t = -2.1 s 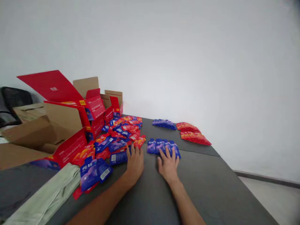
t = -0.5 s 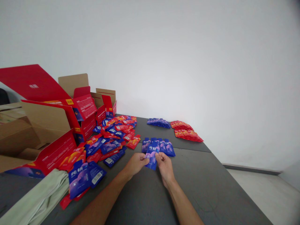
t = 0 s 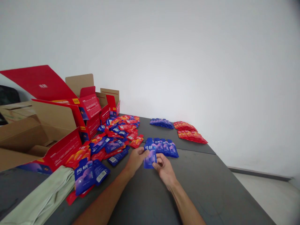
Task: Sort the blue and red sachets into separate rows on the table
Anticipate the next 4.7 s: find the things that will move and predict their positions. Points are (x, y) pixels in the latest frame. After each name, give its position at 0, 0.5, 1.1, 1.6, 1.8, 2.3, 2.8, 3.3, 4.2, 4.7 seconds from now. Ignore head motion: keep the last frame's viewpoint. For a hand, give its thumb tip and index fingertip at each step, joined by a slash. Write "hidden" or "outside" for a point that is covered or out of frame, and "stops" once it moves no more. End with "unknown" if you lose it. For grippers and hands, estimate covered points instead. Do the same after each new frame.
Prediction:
blue sachet: (150, 156) (151, 154) (152, 145) (153, 144) (153, 145) (152, 144) (150, 145) (150, 145) (150, 145) hidden
blue sachet: (117, 157) (117, 157) (117, 157) (117, 157) (117, 157) (117, 157) (117, 157) (115, 159) (134, 157) (145, 155)
left hand: (149, 151)/(146, 156) (150, 159)/(147, 149) (150, 150)/(152, 143) (151, 150)/(153, 145) (151, 151)/(153, 146) (150, 152)/(154, 146) (149, 155)/(152, 145) (130, 156)/(131, 151) (135, 156)/(136, 153) (141, 153)/(140, 148)
right hand: (153, 163)/(154, 160) (154, 159)/(156, 156) (166, 156)/(166, 147) (166, 159)/(166, 149) (165, 159)/(166, 149) (164, 159)/(164, 149) (164, 159)/(164, 147) (155, 161)/(153, 151) (154, 161)/(151, 155) (152, 158)/(150, 154)

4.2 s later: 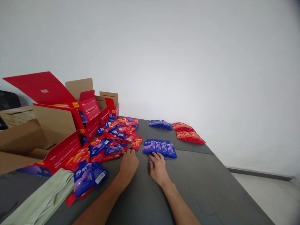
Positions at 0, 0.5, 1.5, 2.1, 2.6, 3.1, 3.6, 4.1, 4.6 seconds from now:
blue sachet: (133, 158) (144, 156) (141, 163) (151, 152) (169, 147) (169, 148) (168, 147) (161, 147) hidden
left hand: (134, 157)/(135, 154) (139, 154)/(138, 149) (140, 149)/(140, 155) (147, 149)/(145, 146) (165, 154)/(168, 150) (166, 153)/(168, 152) (165, 155)/(167, 153) (146, 156)/(149, 152) (121, 152)/(121, 146)
right hand: (153, 162)/(149, 156) (150, 159)/(148, 155) (145, 170)/(147, 170) (154, 158)/(155, 156) (172, 151)/(172, 149) (171, 155)/(173, 150) (170, 156)/(172, 149) (154, 159)/(152, 150) (129, 160)/(126, 152)

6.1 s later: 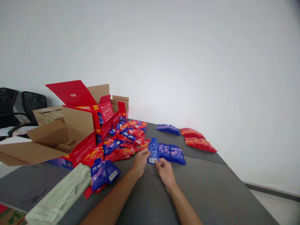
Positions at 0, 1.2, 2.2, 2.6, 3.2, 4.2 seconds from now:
blue sachet: (153, 152) (153, 166) (154, 154) (165, 149) (170, 149) (168, 149)
left hand: (152, 152)/(153, 153) (154, 153)/(152, 159) (155, 156)/(155, 152) (165, 157)/(165, 149) (169, 154)/(171, 150) (169, 158)/(170, 151)
right hand: (156, 160)/(155, 164) (158, 161)/(160, 169) (158, 164)/(158, 154) (169, 159)/(169, 152) (177, 160)/(178, 151) (176, 161)/(178, 154)

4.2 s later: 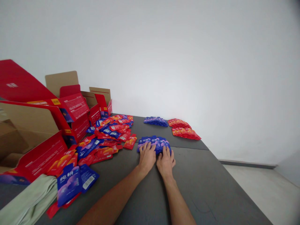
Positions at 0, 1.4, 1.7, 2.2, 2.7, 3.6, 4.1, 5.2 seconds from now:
blue sachet: (89, 178) (88, 172) (102, 166) (123, 156) (142, 148) (137, 156) (130, 165) (156, 144)
left hand: (154, 152)/(156, 145) (104, 170)/(109, 159) (115, 167)/(120, 152) (118, 169)/(122, 149) (137, 155)/(139, 149) (137, 151)/(136, 155) (128, 144)/(128, 153) (151, 146)/(151, 140)
right hand: (162, 154)/(164, 146) (114, 171)/(110, 170) (119, 167)/(115, 169) (118, 165)/(114, 169) (144, 154)/(144, 154) (139, 164)/(141, 165) (134, 173)/(134, 171) (170, 152)/(168, 146)

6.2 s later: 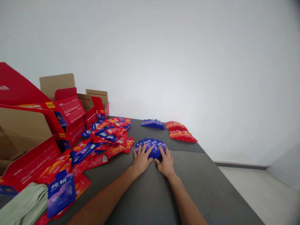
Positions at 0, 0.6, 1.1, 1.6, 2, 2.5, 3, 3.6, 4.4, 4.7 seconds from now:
row of blue sachets: (151, 148) (152, 146) (154, 142) (155, 136) (155, 133) stops
red sachet: (128, 146) (128, 146) (128, 146) (128, 146) (128, 146) (128, 146) (128, 146) (128, 146) (137, 154) (139, 157)
left hand: (151, 160)/(152, 147) (151, 157)/(153, 147) (154, 151)/(155, 142) (156, 142)/(157, 135) (156, 138)/(156, 131) (156, 137)/(157, 131) (156, 137)/(156, 129) (148, 146)/(149, 137) (137, 163)/(141, 157) (137, 161)/(138, 157)
right hand: (158, 160)/(161, 146) (157, 157)/(159, 146) (159, 151)/(161, 142) (160, 142)/(161, 135) (159, 138)/(161, 132) (159, 138)/(161, 131) (159, 138)/(162, 130) (154, 146)/(155, 137) (146, 165)/(147, 155) (145, 166)/(144, 159)

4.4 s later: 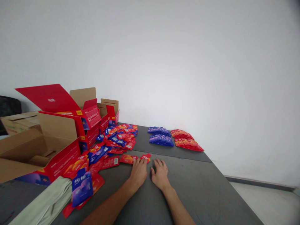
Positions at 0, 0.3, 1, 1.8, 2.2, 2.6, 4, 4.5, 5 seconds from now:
red sachet: (144, 159) (146, 162) (149, 170) (147, 171) (150, 167) (152, 161) (161, 159) stops
red sachet: (127, 159) (128, 158) (130, 160) (130, 160) (130, 160) (130, 160) (133, 161) (141, 164) (146, 168)
left hand: (145, 166)/(148, 161) (144, 165)/(146, 161) (148, 162)/(148, 164) (146, 158)/(145, 164) (149, 169)/(150, 165) (150, 163)/(149, 157) (138, 169)/(143, 161) (146, 164)/(148, 162) (145, 157)/(144, 161)
right hand: (153, 169)/(154, 161) (152, 170)/(151, 164) (152, 164)/(151, 167) (151, 164)/(150, 169) (155, 162)/(153, 164) (152, 172)/(156, 157) (159, 169)/(157, 160) (150, 168)/(149, 163) (150, 165)/(149, 170)

